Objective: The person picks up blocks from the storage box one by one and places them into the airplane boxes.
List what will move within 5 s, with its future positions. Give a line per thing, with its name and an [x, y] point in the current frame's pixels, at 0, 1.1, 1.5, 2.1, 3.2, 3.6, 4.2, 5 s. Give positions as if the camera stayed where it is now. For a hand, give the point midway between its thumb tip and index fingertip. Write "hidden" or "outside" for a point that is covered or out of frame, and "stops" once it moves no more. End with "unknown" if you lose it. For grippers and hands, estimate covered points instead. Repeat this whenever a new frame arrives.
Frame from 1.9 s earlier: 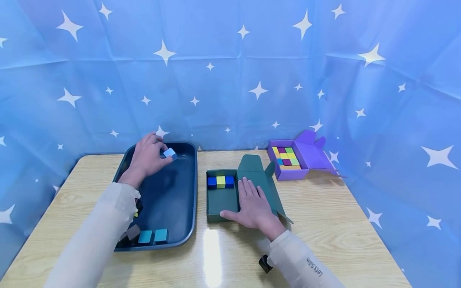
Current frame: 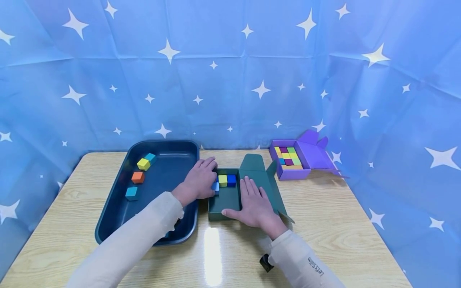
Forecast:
orange block: [138, 178] [138, 178] [138, 178] [138, 178] [147, 170] [171, 162] [209, 166] [227, 182]
left hand: [219, 187] [185, 159] [152, 163] [144, 173] [149, 173] [173, 165] [213, 168] [231, 183]

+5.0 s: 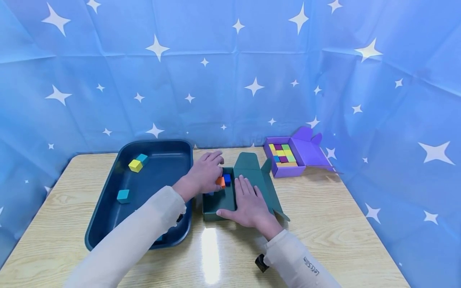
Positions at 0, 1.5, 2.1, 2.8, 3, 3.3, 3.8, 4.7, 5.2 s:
teal block: [143, 158] [143, 158] [143, 158] [143, 158] [143, 158] [143, 158] [145, 158] [157, 159] [179, 158]
left hand: [225, 183] [223, 185] [221, 182] [162, 156] [153, 157] [149, 160] [148, 163] [159, 160] [184, 159]

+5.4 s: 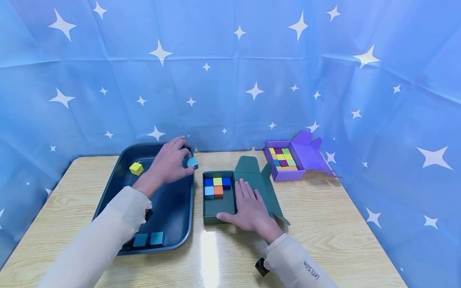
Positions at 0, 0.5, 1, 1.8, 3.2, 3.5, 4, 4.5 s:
teal block: [192, 163] [221, 176] [228, 185] [229, 189] stops
yellow block: [136, 168] [136, 168] [136, 168] [136, 168] [140, 166] [140, 166] [142, 169] [148, 162]
left hand: [196, 163] [226, 178] [234, 186] [232, 189] [141, 168] [142, 169] [142, 169] [151, 166]

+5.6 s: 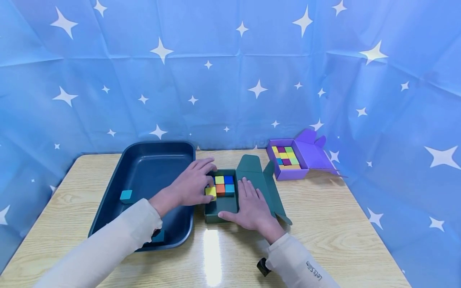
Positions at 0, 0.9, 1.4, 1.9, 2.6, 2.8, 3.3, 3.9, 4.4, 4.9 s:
teal block: [126, 196] [126, 196] [126, 196] [126, 196] [126, 196] [126, 196] [130, 195] [170, 182] [210, 187] [222, 196]
left hand: [219, 193] [221, 196] [221, 192] [174, 171] [139, 190] [136, 193] [134, 194] [174, 182] [216, 187] [228, 198]

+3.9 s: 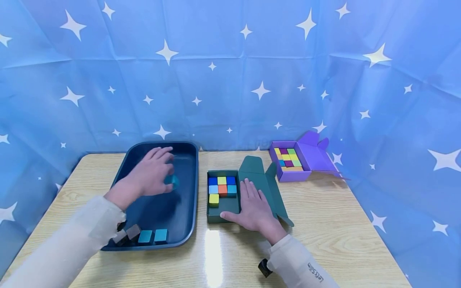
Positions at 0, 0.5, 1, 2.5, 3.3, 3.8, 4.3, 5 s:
teal block: [174, 182] [213, 187] [225, 196] stops
left hand: [177, 182] [219, 187] [230, 198] [229, 196] [186, 183] [150, 203] [130, 219] [119, 234]

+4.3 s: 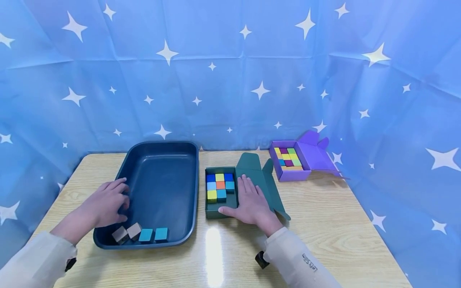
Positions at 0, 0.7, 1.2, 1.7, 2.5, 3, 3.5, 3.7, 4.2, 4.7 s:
plain wooden block: [120, 234] [122, 233] [123, 224] [141, 194] [218, 177] [230, 188] [232, 191] stops
left hand: [131, 217] [120, 232] [124, 223] [141, 198] [220, 180] [233, 190] [231, 191] [234, 188] [224, 179] [179, 183]

